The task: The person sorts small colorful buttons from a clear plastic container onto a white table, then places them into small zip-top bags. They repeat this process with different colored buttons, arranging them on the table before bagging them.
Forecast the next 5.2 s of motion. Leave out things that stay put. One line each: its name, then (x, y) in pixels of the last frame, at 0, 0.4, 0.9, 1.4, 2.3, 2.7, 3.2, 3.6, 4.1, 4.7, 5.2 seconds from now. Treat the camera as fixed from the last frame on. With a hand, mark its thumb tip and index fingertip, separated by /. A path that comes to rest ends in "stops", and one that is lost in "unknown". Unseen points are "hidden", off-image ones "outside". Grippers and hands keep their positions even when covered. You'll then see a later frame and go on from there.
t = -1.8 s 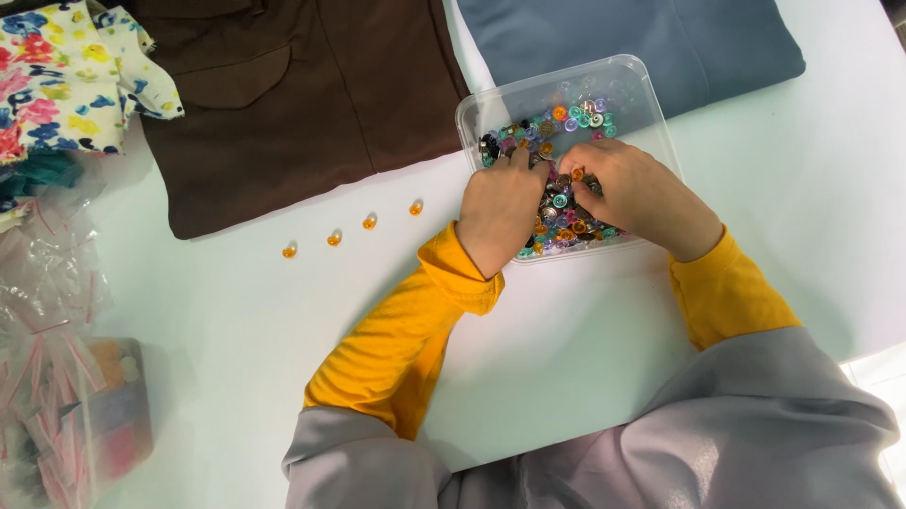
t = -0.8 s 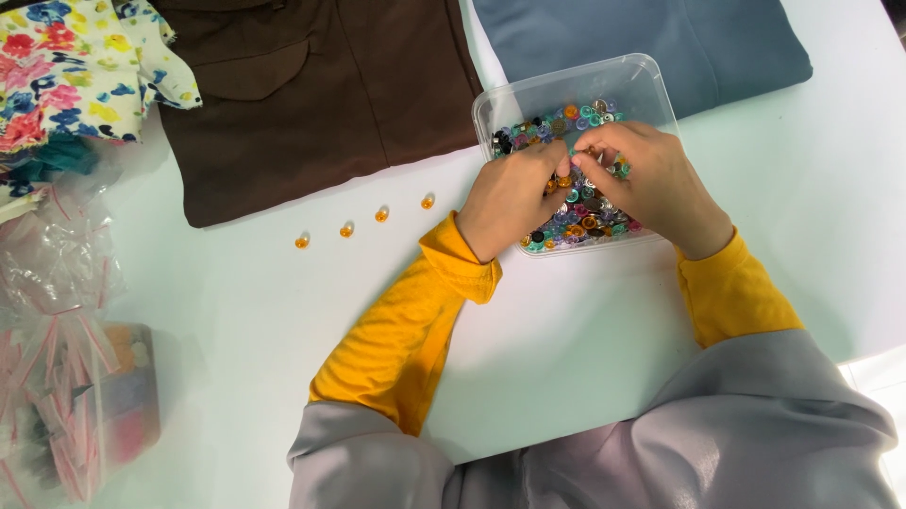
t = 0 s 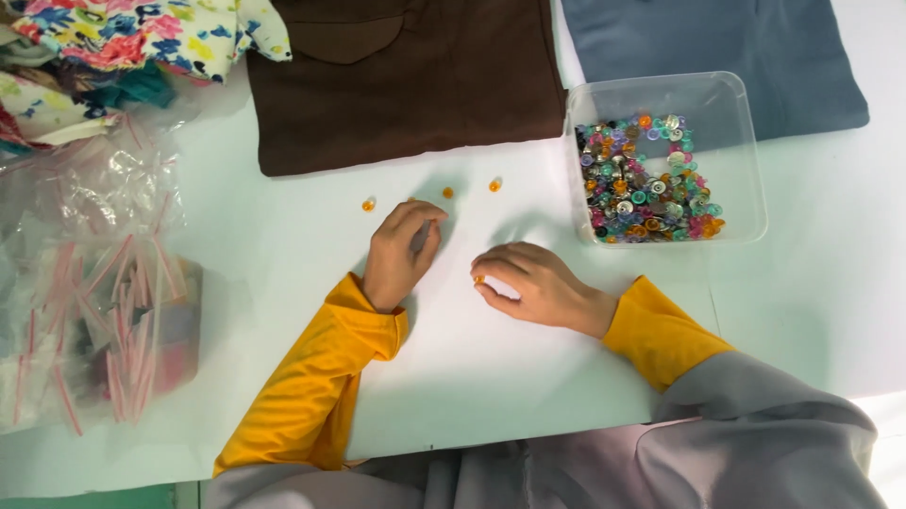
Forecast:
orange button: (504, 214) (443, 229) (445, 217) (446, 204) stops
orange button: (478, 280) (501, 201) stops
left hand: (433, 222)/(445, 215) (434, 237)/(441, 226) (446, 214)/(454, 203) (441, 215)/(441, 198) (621, 233)/(624, 213) (598, 178)/(600, 175) (601, 181)/(591, 185) (606, 187)/(613, 184) (599, 189)/(603, 194) (623, 171)/(628, 159) (645, 160)/(654, 141)
right hand: (477, 281)/(470, 272) (493, 205)/(488, 195) (494, 202)/(496, 180) (495, 204)/(498, 180) (633, 184)/(627, 159) (631, 206)/(622, 160) (653, 179)/(648, 176) (680, 165)/(664, 148) (654, 197)/(638, 182) (663, 171)/(663, 150) (667, 165)/(665, 141)

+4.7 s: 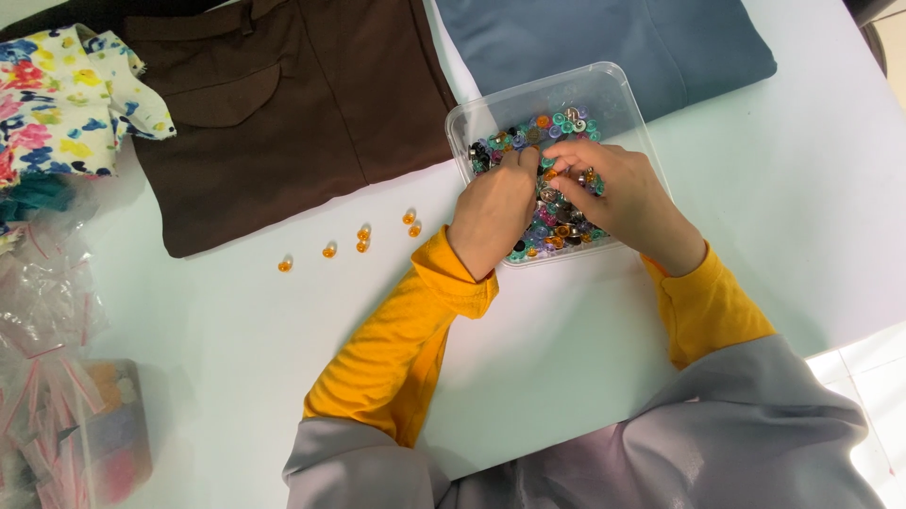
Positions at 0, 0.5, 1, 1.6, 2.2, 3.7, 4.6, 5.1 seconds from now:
orange button: hidden (529, 168) hidden hidden (286, 275) stops
orange button: (551, 174) hidden hidden hidden (328, 260) stops
left hand: (524, 184)/(524, 172) (531, 177)/(532, 158) (445, 227)/(448, 217) (280, 292)/(276, 286) (271, 286)/(262, 279) (356, 320)/(347, 307) (529, 218)/(526, 176) (525, 185)/(530, 194)
right hand: (557, 181)/(549, 162) (554, 178)/(543, 156) (500, 259)/(492, 272) (319, 291)/(322, 292) (303, 270)/(302, 269) (372, 296)/(368, 282) (545, 213)/(544, 167) (564, 192)/(551, 180)

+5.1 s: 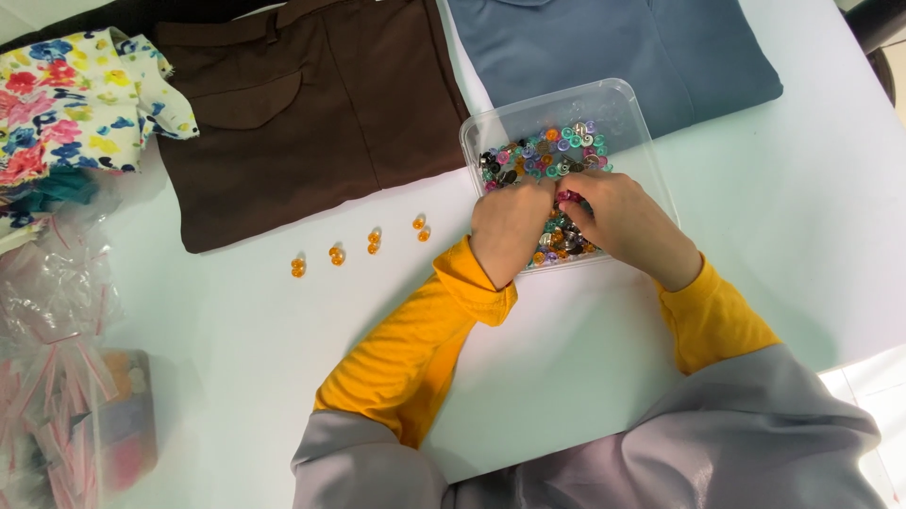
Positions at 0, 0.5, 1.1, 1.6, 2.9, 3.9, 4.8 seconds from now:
orange button: hidden hidden hidden hidden (321, 309) (253, 282) (253, 282)
left hand: (530, 197)/(535, 207) (526, 186)/(529, 175) (535, 192)/(550, 169) (545, 180)/(556, 161) (320, 318)/(311, 308) (241, 310)/(223, 295) (111, 333)/(56, 321)
right hand: (568, 206)/(556, 194) (571, 190)/(568, 159) (562, 201)/(559, 193) (573, 181)/(566, 170) (369, 356)/(360, 360) (243, 290)/(215, 285) (122, 334)/(100, 315)

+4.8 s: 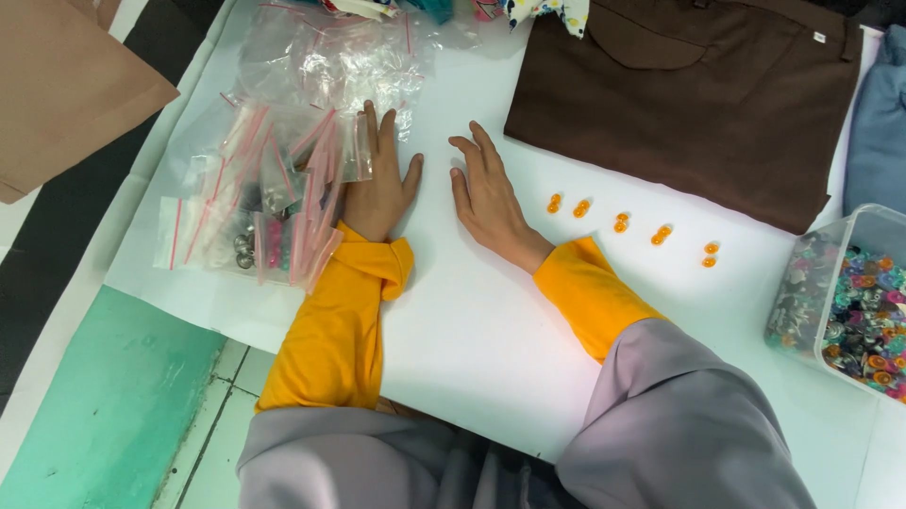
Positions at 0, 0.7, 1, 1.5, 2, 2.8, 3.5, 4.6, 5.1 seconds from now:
small clear zip-top bag: (357, 146) (428, 139) (481, 160) (578, 196) (549, 176) (582, 177) (613, 168) (609, 195) (608, 202)
left hand: (416, 156)/(391, 114) (441, 155)/(443, 146) (494, 182)/(491, 175) (575, 200)/(575, 168) (552, 186)/(550, 175) (583, 182)/(571, 188) (604, 238)/(591, 199) (599, 214)/(604, 165) (602, 216)/(608, 175)
right hand: (458, 170)/(451, 140) (471, 166)/(467, 148) (504, 159)/(485, 160) (616, 220)/(593, 209) (561, 242)/(558, 215) (618, 211)/(618, 198) (640, 203)/(636, 196) (608, 220)/(606, 206) (619, 215)/(615, 216)

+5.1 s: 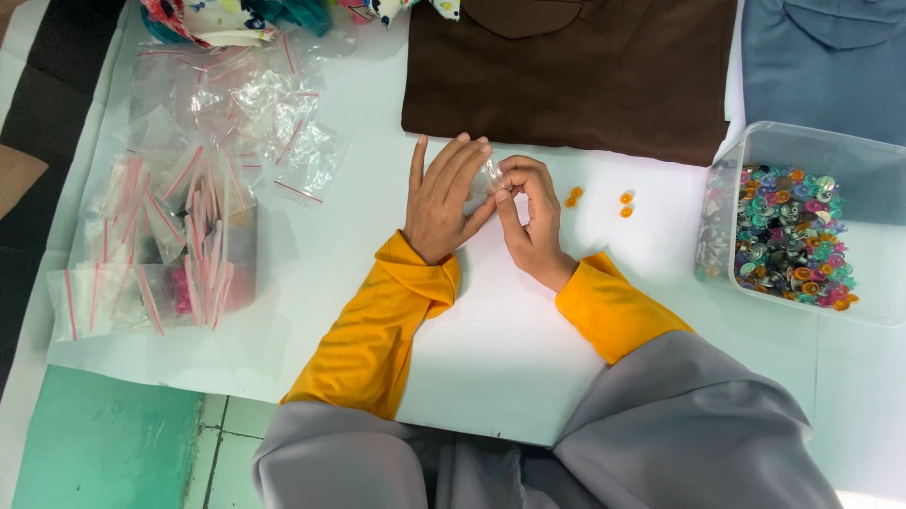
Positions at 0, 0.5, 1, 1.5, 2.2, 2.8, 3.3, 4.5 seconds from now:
small clear zip-top bag: (488, 175) (483, 173) (414, 144) (412, 161) (463, 211) (420, 153) (452, 183) (445, 158)
left hand: (502, 190)/(489, 149) (499, 192)/(471, 142) (438, 149)/(390, 103) (378, 124)/(436, 113) (469, 186)/(489, 210) (381, 123)/(444, 112) (439, 148)/(478, 153) (415, 131)/(459, 131)
right hand: (502, 186)/(500, 187) (492, 197)/(486, 177) (477, 199)/(464, 171) (470, 210)/(460, 209) (502, 201)/(490, 188) (493, 191)/(481, 187) (504, 185)/(505, 170) (529, 211)/(519, 201)

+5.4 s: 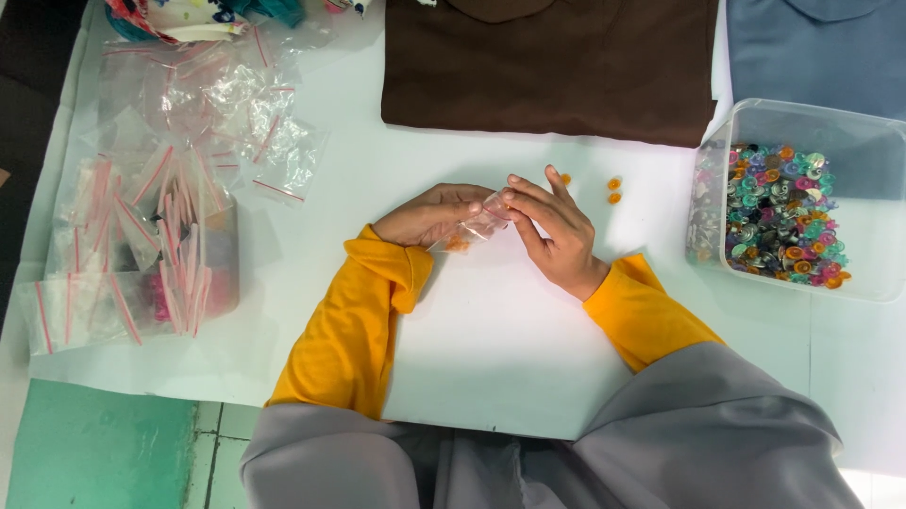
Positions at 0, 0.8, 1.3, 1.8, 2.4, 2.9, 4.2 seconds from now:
orange button: (565, 180) (565, 180) (548, 194) (532, 209) hidden hidden hidden
orange button: (559, 190) (559, 190) (550, 201) (540, 213) hidden hidden hidden
small clear zip-top bag: (476, 222) (445, 167) (462, 184) (495, 226) (482, 200) (469, 176) (505, 216)
left hand: (482, 205)/(507, 203) (414, 142)/(458, 140) (434, 147)/(475, 151) (505, 213)/(523, 202) (468, 173)/(502, 169) (440, 145)/(474, 145) (495, 196)/(519, 184)
right hand: (510, 209)/(508, 196) (548, 184)/(548, 155) (542, 204)/(531, 194) (537, 218)/(540, 201) (579, 190)/(573, 172) (572, 203)/(564, 193) (545, 217)/(545, 192)

